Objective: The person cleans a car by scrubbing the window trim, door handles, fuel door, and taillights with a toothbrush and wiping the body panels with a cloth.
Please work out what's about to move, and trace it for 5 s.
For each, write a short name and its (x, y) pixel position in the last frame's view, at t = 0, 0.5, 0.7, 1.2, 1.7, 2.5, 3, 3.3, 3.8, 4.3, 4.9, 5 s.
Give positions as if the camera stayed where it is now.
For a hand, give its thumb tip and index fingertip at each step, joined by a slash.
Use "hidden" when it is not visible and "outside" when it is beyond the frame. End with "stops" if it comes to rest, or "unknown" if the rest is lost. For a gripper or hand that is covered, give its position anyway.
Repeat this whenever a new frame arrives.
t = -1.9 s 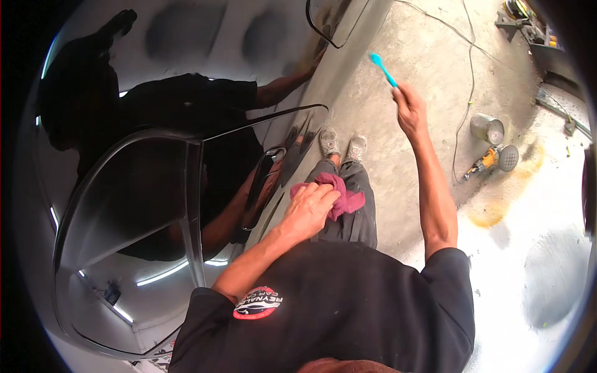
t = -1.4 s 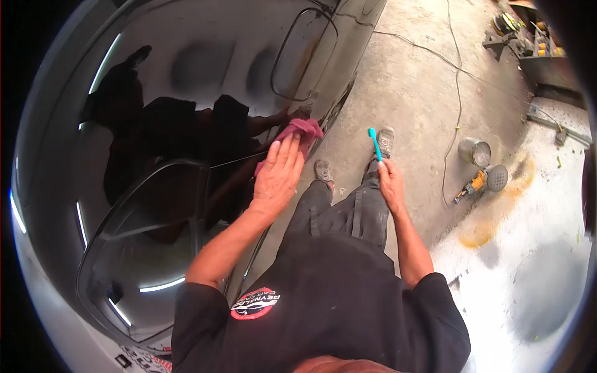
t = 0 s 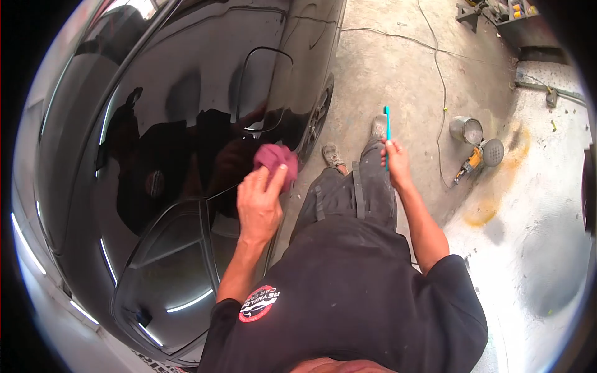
turquoise toothbrush: (388, 132) (384, 106) (385, 89) (343, 71) (330, 72) (326, 89) (328, 84) (329, 82) (358, 87) (384, 94) (413, 97) (413, 98)
maroon cloth: (276, 162) (305, 99) (322, 98) (335, 144) (324, 144) (342, 146) (340, 145) (339, 145) (332, 140) (311, 121) (343, 1) (319, 83)
left hand: (273, 189)/(281, 168) (301, 119)/(305, 102) (322, 114)/(325, 105) (347, 154)/(350, 148) (336, 155)/(338, 149) (339, 156)/(337, 151) (340, 158)/(340, 149) (341, 161)/(339, 149) (335, 153)/(341, 145) (310, 139)/(313, 133) (335, 22)/(336, 17) (313, 101)/(316, 94)
right hand: (386, 142)/(380, 141) (390, 115)/(384, 110) (392, 96)/(384, 98) (345, 75)/(340, 76) (329, 76)/(327, 76) (329, 93)/(328, 93) (331, 88)/(330, 88) (331, 86)/(331, 87) (347, 38)/(346, 34) (386, 98)/(382, 97) (414, 102)/(410, 100) (414, 103)/(410, 102)

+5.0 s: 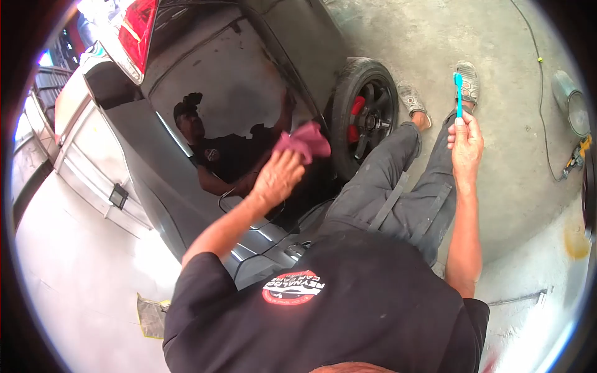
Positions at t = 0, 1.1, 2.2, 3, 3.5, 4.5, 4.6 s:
turquoise toothbrush: (459, 105) (465, 104) (483, 90) (243, 11) (249, 13) (168, 14) (156, 18)
maroon cloth: (303, 144) (324, 84) (255, 150) (354, 126) (347, 117) (329, 107) (323, 105)
left hand: (298, 178)/(300, 167) (326, 119)/(327, 106) (261, 183)/(261, 173) (358, 151)/(362, 137) (351, 140)/(355, 126) (334, 132)/(338, 117) (328, 127)/(331, 113)
right hand: (458, 118)/(455, 111) (464, 115)/(462, 111) (488, 115)/(481, 104) (246, 14)/(252, 14) (251, 16)/(255, 16) (167, 16)/(174, 16) (155, 21)/(164, 21)

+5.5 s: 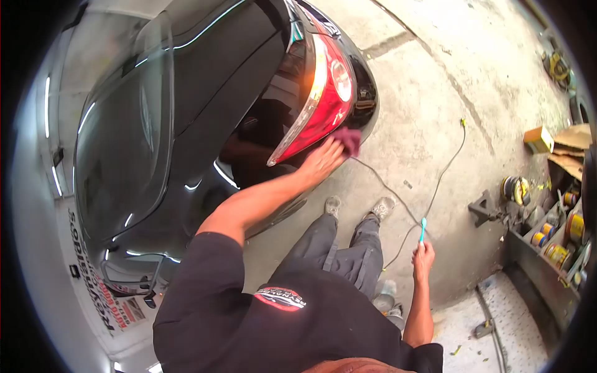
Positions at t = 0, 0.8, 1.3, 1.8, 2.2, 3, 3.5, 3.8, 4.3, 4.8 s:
turquoise toothbrush: (422, 236) (430, 206) (430, 216) (416, 200) (404, 171) (498, 140) (486, 47) (469, 17) outside outside
maroon cloth: (345, 142) (166, 136) (254, 33) (151, 165) (167, 97) (203, 1) outside outside outside outside
left hand: (333, 164)/(335, 155) (202, 142)/(177, 128) (288, 52)/(275, 35) (174, 171)/(162, 162) (198, 102)/(181, 92) (223, 4)/(219, 3) outside outside outside outside
right hand: (421, 243)/(417, 245) (431, 216)/(427, 217) (430, 226)/(425, 227) (417, 209)/(414, 212) (404, 181)/(404, 183) (500, 145)/(496, 151) (490, 52)/(487, 58) (472, 20)/(471, 25) outside outside

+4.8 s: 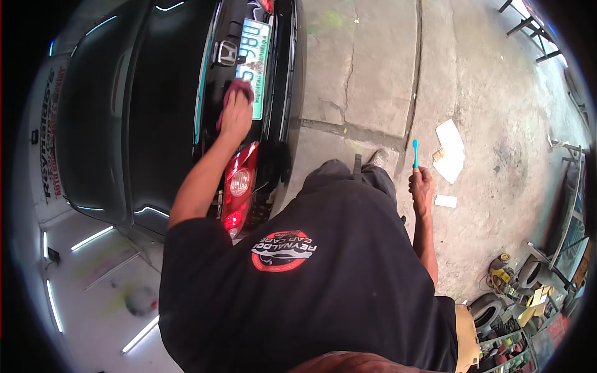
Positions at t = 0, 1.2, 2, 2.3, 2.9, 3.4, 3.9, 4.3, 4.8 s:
turquoise toothbrush: (416, 160) (374, 34) outside outside outside outside outside outside outside
maroon cloth: (237, 94) (281, 120) (288, 12) (285, 1) outside outside outside outside outside
left hand: (249, 110)/(245, 103) (290, 125)/(291, 114) (296, 15)/(295, 11) (291, 6)/(291, 0) outside outside outside outside outside
right hand: (416, 169)/(412, 171) (376, 36)/(377, 43) outside outside outside outside outside outside outside

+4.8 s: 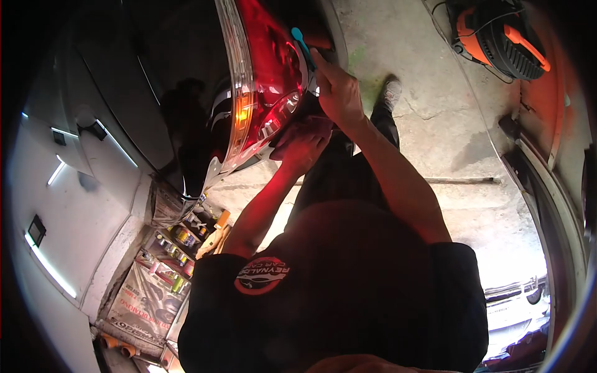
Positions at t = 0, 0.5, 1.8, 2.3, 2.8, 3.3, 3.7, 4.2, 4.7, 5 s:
turquoise toothbrush: (309, 56) (325, 27) (302, 42) (297, 51) (297, 42) (296, 40) (324, 6) outside outside outside
maroon cloth: (300, 132) (302, 132) (304, 135) (305, 134) (306, 133) (306, 134) (326, 119) (344, 78) (320, 12) (315, 14)
left hand: (318, 148)/(326, 134) (318, 146)/(326, 130) (316, 149)/(322, 137) (316, 149)/(325, 135) (315, 151)/(323, 137) (314, 150)/(323, 138) (336, 136)/(345, 122) (356, 93)/(363, 74) (340, 29)/(334, 10) (337, 33)/(328, 12)
right hand: (319, 74)/(314, 53) (329, 35)/(327, 20) (300, 46)/(303, 34) (295, 57)/(299, 45) (297, 55)/(300, 43) (298, 50)/(300, 37) (327, 7)/(326, 1) outside outside outside

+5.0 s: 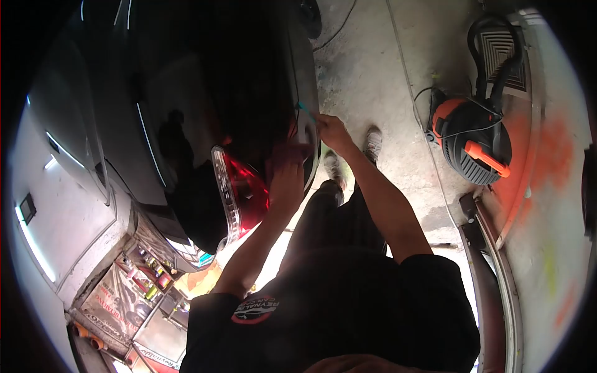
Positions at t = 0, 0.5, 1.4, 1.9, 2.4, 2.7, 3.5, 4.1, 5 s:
turquoise toothbrush: (312, 116) (311, 91) (338, 6) (303, 6) (294, 7) (293, 5) outside stops
maroon cloth: (287, 157) (274, 152) outside hidden hidden hidden hidden hidden hidden
left hand: (299, 176)/(297, 156) (290, 175)/(288, 163) outside (343, 104)/(342, 102) (344, 110)/(342, 105) (346, 108)/(344, 102) (346, 111)/(344, 106) (344, 97)/(341, 91) (343, 99)/(340, 90)
right hand: (318, 123)/(313, 113) (314, 99)/(315, 88) (344, 10)/(339, 9) (306, 11)/(304, 6) (297, 14)/(296, 4) (296, 11)/(294, 2) (294, 4)/outside stops

